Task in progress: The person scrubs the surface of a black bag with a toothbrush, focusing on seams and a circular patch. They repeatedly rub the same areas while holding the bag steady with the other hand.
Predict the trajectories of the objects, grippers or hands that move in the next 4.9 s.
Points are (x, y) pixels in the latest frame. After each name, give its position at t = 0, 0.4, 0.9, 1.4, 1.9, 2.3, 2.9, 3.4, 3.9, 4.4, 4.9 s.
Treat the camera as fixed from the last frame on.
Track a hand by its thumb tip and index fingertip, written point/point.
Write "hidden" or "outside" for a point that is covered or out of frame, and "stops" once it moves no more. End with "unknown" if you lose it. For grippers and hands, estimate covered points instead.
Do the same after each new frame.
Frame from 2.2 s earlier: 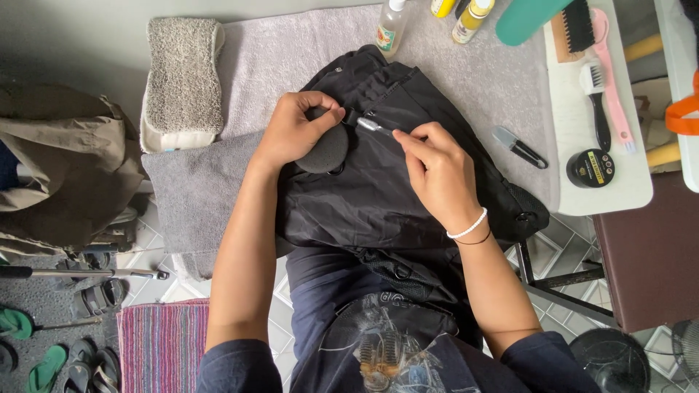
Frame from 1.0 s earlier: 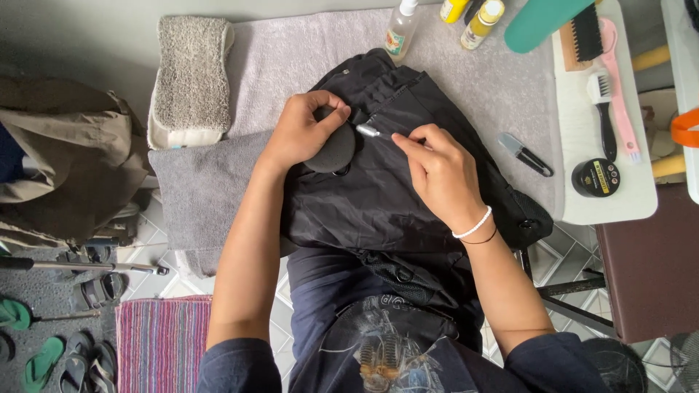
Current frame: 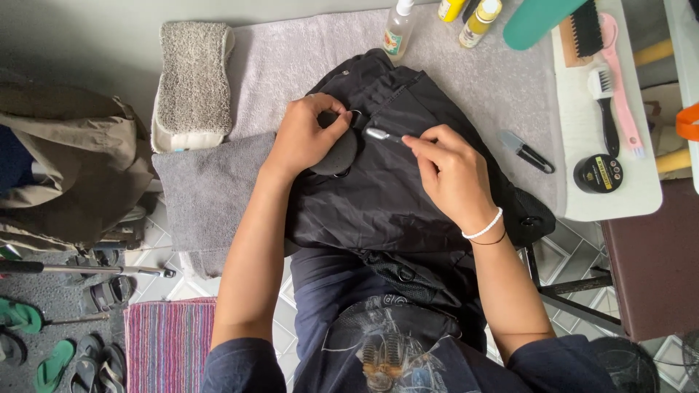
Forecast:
clear-handled toothbrush: (398, 140) (400, 133) (375, 112) (392, 90) (438, 98) (399, 100) (375, 120) (369, 140) (355, 137) hidden hidden
round dark gray sponge pad: (333, 151) (333, 151) (355, 147) (376, 119) (403, 109) (369, 130) (361, 140) (364, 138) (350, 117) (345, 120) (337, 118)
left hand: (349, 113)/(349, 114) (348, 114)/(349, 115) (342, 112)/(347, 118) (344, 115)/(345, 120) (341, 111)/(344, 117) (339, 111)/(345, 117) (340, 110)/(346, 116) (340, 109)/(346, 114) (341, 89)/(347, 99) (332, 118)/(350, 86) (328, 113)/(337, 87)
right hand: (422, 147)/(405, 142) (412, 146)/(411, 130) (369, 141)/(376, 119) (372, 118)/(387, 92) (409, 110)/(420, 91) (378, 130)/(382, 120) (366, 142)/(370, 133) (362, 139)/(364, 126) (359, 150)/(362, 118) outside/(694, 3) outside/(675, 9)

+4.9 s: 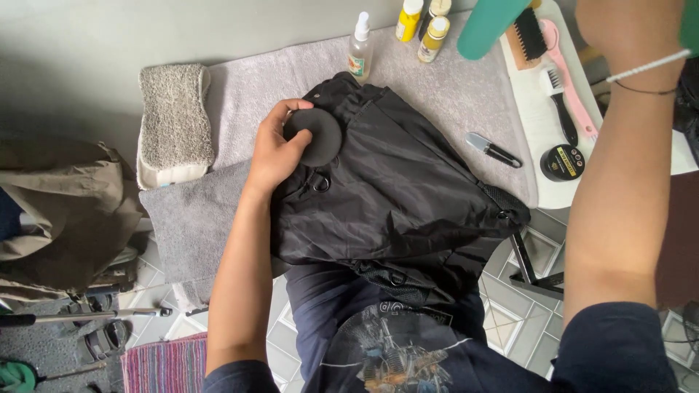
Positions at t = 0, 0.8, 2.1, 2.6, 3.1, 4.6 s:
clear-handled toothbrush: hidden (359, 157) (356, 163) (352, 171) (359, 164) (320, 121)
round dark gray sponge pad: (312, 138) (298, 125) (292, 121) (292, 121) (292, 122) (329, 166)
left hand: (304, 134)/(309, 110) (291, 122)/(289, 100) (281, 120)/(283, 92) (281, 120)/(283, 93) (281, 120)/(283, 94) (335, 163)/(331, 143)
right hand: outside/(594, 14) (380, 169)/(365, 157) (376, 174)/(362, 163) (380, 181)/(360, 170) (380, 174)/(367, 166) (332, 128)/(341, 131)

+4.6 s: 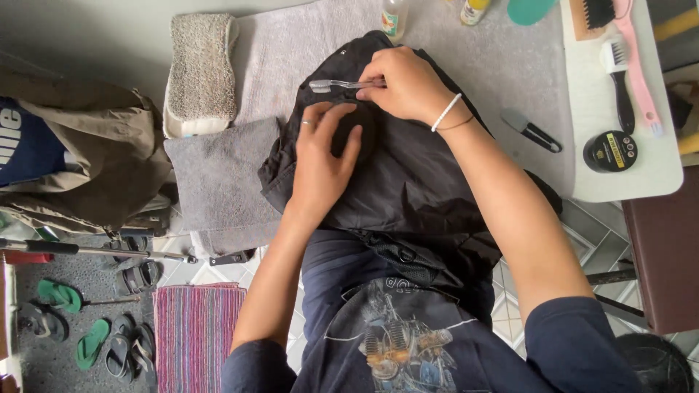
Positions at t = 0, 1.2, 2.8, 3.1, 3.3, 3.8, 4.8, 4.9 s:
clear-handled toothbrush: (347, 84) (343, 87) hidden hidden (587, 15) (421, 90) (413, 99) (423, 90)
round dark gray sponge pad: (349, 131) (344, 163) (345, 132) (346, 96) (354, 92) (340, 129) (332, 135) (333, 134)
left hand: (356, 129)/(354, 107) (373, 172)/(350, 159) (353, 152)/(345, 128) (338, 111)/(350, 84) (345, 74)/(353, 59) (358, 96)/(357, 93) (357, 107)/(352, 108) (357, 107)/(351, 108)

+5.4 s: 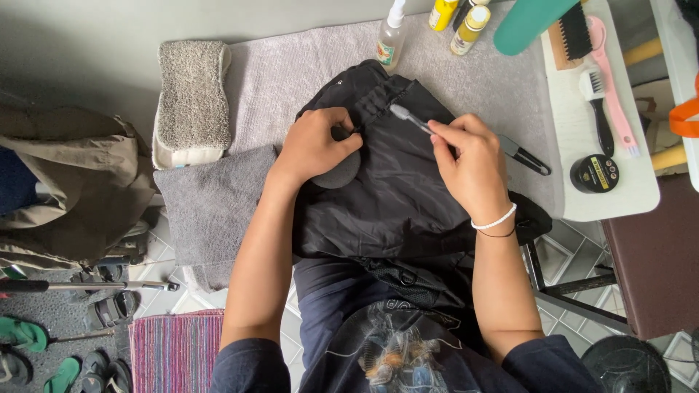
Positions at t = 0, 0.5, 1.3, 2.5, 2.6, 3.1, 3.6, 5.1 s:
clear-handled toothbrush: (419, 123) (400, 138) (394, 139) (403, 128) (415, 118) (417, 129) (441, 137) (449, 133)
round dark gray sponge pad: (335, 163) (336, 165) (334, 165) (333, 166) (333, 166) (333, 166) (324, 129) (380, 84)
left hand: (357, 137)/(352, 136) (359, 139)/(353, 139) (361, 137)/(354, 138) (359, 144)/(352, 142) (360, 144)/(351, 143) (360, 144)/(351, 142) (338, 88)/(321, 110) (393, 84)/(368, 101)
right hand: (437, 138)/(427, 124) (426, 144)/(416, 131) (420, 144)/(409, 132) (427, 134)/(419, 121) (431, 131)/(422, 118) (437, 142)/(429, 130) (451, 149)/(446, 137) (459, 151)/(457, 143)

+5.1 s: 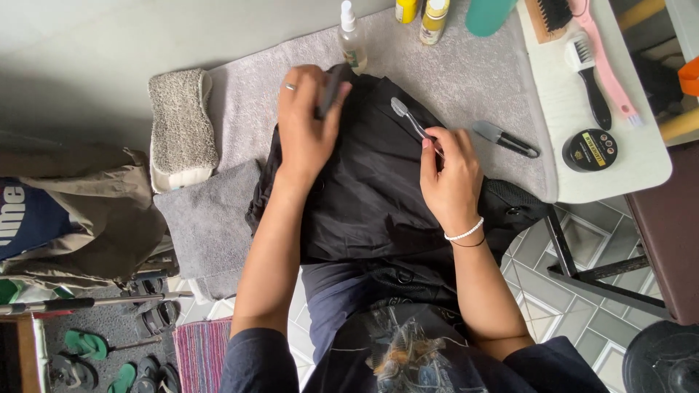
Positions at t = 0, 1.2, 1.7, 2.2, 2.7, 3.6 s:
clear-handled toothbrush: (417, 127) (389, 135) (477, 29) outside outside (397, 101)
round dark gray sponge pad: (332, 90) (333, 115) (313, 87) (307, 98) (319, 105) (321, 106)
left hand: (346, 88)/(323, 108) (330, 118)/(325, 123) (316, 104)/(307, 72) (299, 100)/(307, 91) (350, 109)/(322, 106) (343, 105)/(329, 106)
right hand: (429, 143)/(426, 135) (408, 146)/(400, 136) (503, 49)/(489, 32) outside outside (416, 101)/(406, 103)

